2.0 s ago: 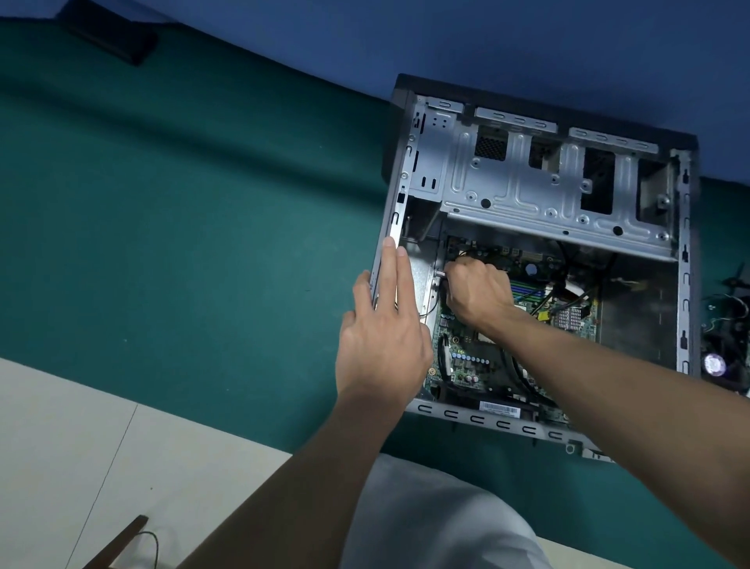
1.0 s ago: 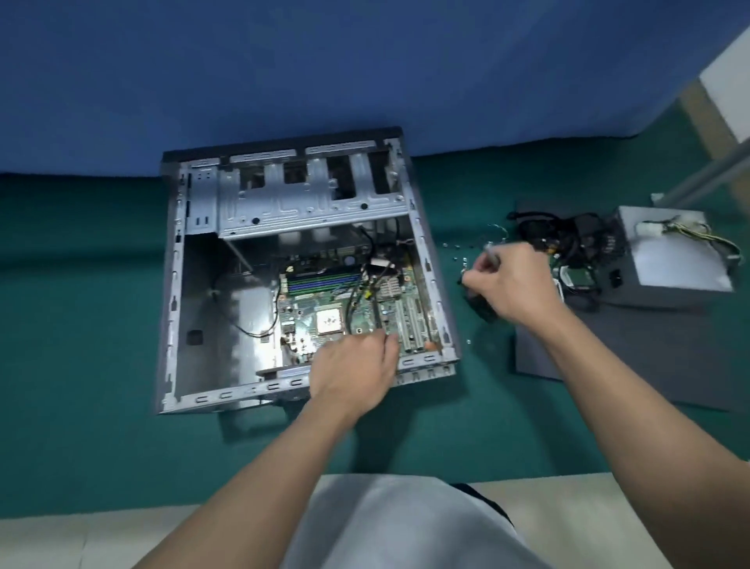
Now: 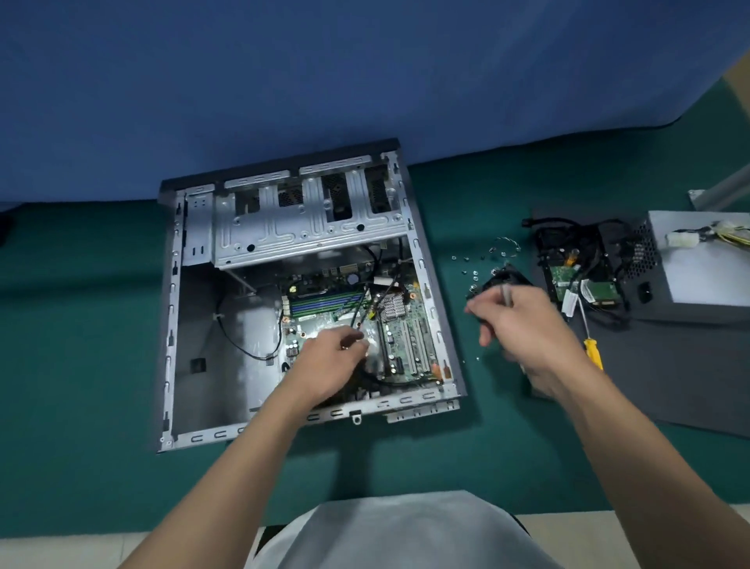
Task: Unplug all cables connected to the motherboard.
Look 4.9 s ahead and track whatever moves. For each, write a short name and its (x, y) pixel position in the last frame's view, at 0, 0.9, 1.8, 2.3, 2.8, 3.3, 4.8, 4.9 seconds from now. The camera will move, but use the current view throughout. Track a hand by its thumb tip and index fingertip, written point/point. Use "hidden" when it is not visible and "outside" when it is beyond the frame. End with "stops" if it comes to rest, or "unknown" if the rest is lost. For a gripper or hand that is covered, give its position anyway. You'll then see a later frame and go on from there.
slim silver screwdriver: (507, 294) hidden (368, 290) (349, 292) (530, 303) (530, 361) (403, 315) (404, 315)
green RAM stick: (325, 296) (325, 296) (325, 296) (320, 285) (475, 274) (492, 344) (479, 353) (479, 353)
black cable bundle: (356, 323) (369, 363) (369, 363) (369, 363) (369, 363) (369, 363) (375, 373) (373, 372)
left hand: (364, 337)/(362, 331) (296, 320)/(288, 290) (282, 296)/(293, 297) (283, 290)/(283, 275) (396, 273)/(365, 229) (432, 285)/(378, 231) (364, 319)/(355, 301) (376, 314)/(362, 312)
right hand: (472, 302)/(465, 312) (361, 296)/(372, 295) (379, 289)/(374, 289) (366, 294)/(353, 295) (492, 306)/(498, 311) (519, 363)/(527, 371) (383, 301)/(389, 305) (385, 301)/(387, 307)

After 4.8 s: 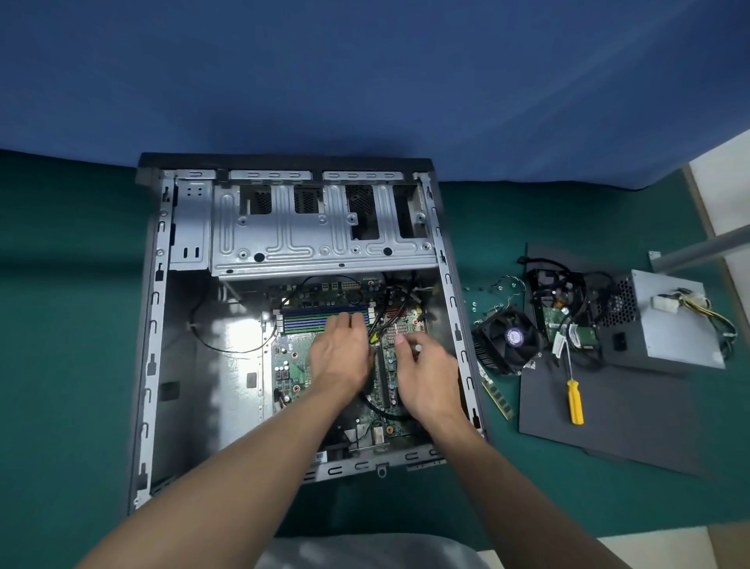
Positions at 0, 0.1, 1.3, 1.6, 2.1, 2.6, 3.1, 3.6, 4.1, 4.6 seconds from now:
black cable bundle: (368, 400) (366, 399) (334, 305) (337, 302) (345, 300) (333, 308) stops
left hand: (364, 342)/(355, 322) (379, 339)/(362, 335) (313, 341)/(313, 315) (325, 350)/(320, 307) (343, 350)/(351, 308) (348, 369)/(344, 312) (348, 374)/(344, 313) (348, 371)/(345, 313) (350, 370)/(345, 314) (331, 351)/(345, 314)
right hand: (400, 331)/(399, 333) (401, 331)/(397, 335) (399, 315)/(396, 312) (397, 314)/(396, 314) (396, 311)/(393, 316) (391, 308)/(397, 328) (396, 310)/(389, 319) (399, 312)/(395, 323) (376, 304)/(393, 314) (386, 305)/(394, 312)

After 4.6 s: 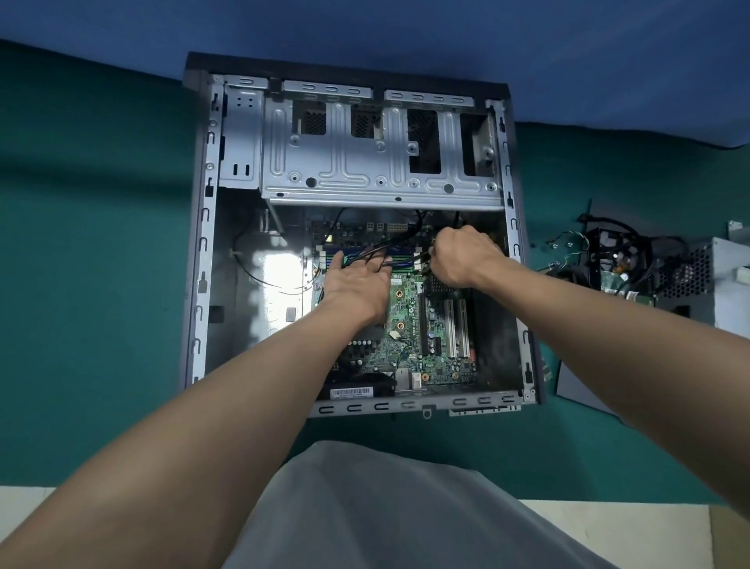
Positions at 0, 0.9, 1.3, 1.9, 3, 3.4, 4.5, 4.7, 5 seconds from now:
slim silver screwdriver: hidden hidden hidden hidden hidden (443, 250) (426, 260) (433, 259) (443, 239)
left hand: (372, 293)/(388, 258) (374, 290)/(387, 258) (372, 296)/(386, 258) (370, 295)/(386, 257) (378, 299)/(388, 258) (380, 303)/(388, 259) (377, 304)/(388, 255) (373, 301)/(389, 254) (390, 298)/(392, 258)
right hand: (436, 250)/(444, 258) (440, 259)/(444, 258) (440, 259)/(437, 258) (434, 246)/(443, 259) (451, 259)/(436, 267) (428, 260)/(427, 273) (430, 270)/(431, 272) (430, 268)/(432, 273) (425, 244)/(423, 256)

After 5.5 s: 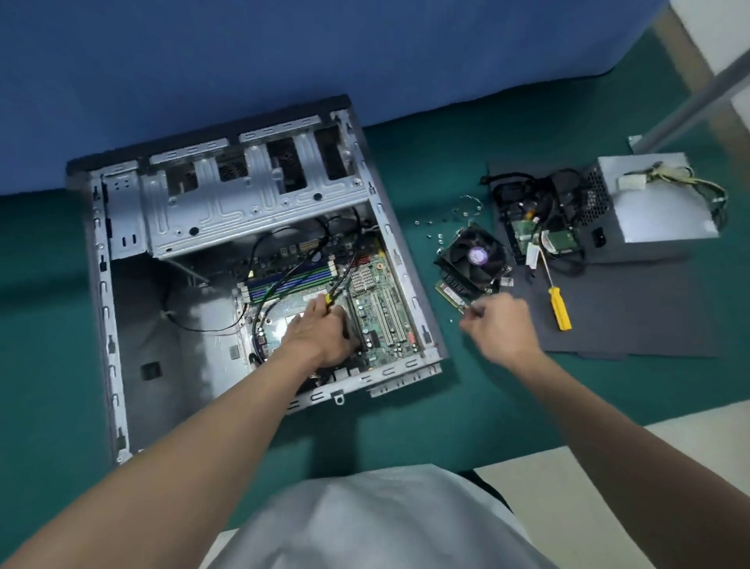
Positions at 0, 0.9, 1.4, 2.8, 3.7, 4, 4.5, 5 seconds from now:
slim silver screwdriver: (477, 310) (318, 273) (233, 347) hidden hidden hidden hidden hidden
left hand: (360, 340)/(341, 302) (225, 354)/(218, 346) (164, 361)/(124, 324) (168, 366)/(165, 383) (164, 366)/(160, 386) stops
right hand: (467, 319)/(475, 333) (281, 243)/(274, 283) (212, 352)/(232, 352) (235, 384)/(259, 381) (223, 382)/(242, 378) (225, 375)/(252, 377) (235, 375)/(253, 378) (235, 370)/(243, 371)

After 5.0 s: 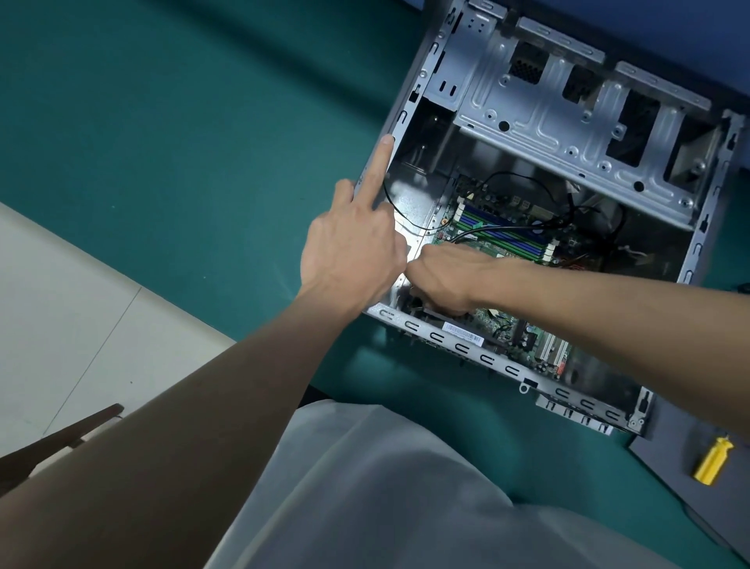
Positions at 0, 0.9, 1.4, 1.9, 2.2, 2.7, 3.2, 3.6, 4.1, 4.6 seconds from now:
right hand: (420, 275)/(438, 285) (413, 273)/(419, 273) (415, 279)/(424, 277) (408, 270)/(426, 272) (413, 271)/(430, 270) (424, 286)/(419, 280) (412, 269)/(431, 271) (419, 269)/(426, 277) (427, 279)/(418, 280) (449, 198)/(453, 215)

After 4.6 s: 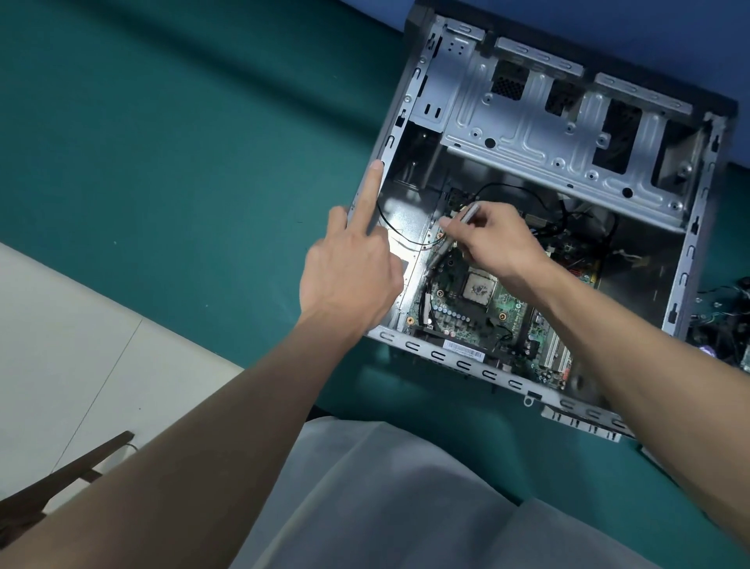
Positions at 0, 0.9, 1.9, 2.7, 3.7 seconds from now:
slim silver screwdriver: (457, 229) hidden outside (646, 390) hidden
left hand: (390, 250)/(370, 262) (386, 253)/(370, 264) (560, 338)/(541, 333) (547, 346)/(523, 334) (524, 360)/(512, 342)
right hand: (441, 215)/(447, 231) (408, 280)/(420, 285) (703, 317)/(713, 321) (627, 372)/(623, 385) (587, 355)/(573, 359)

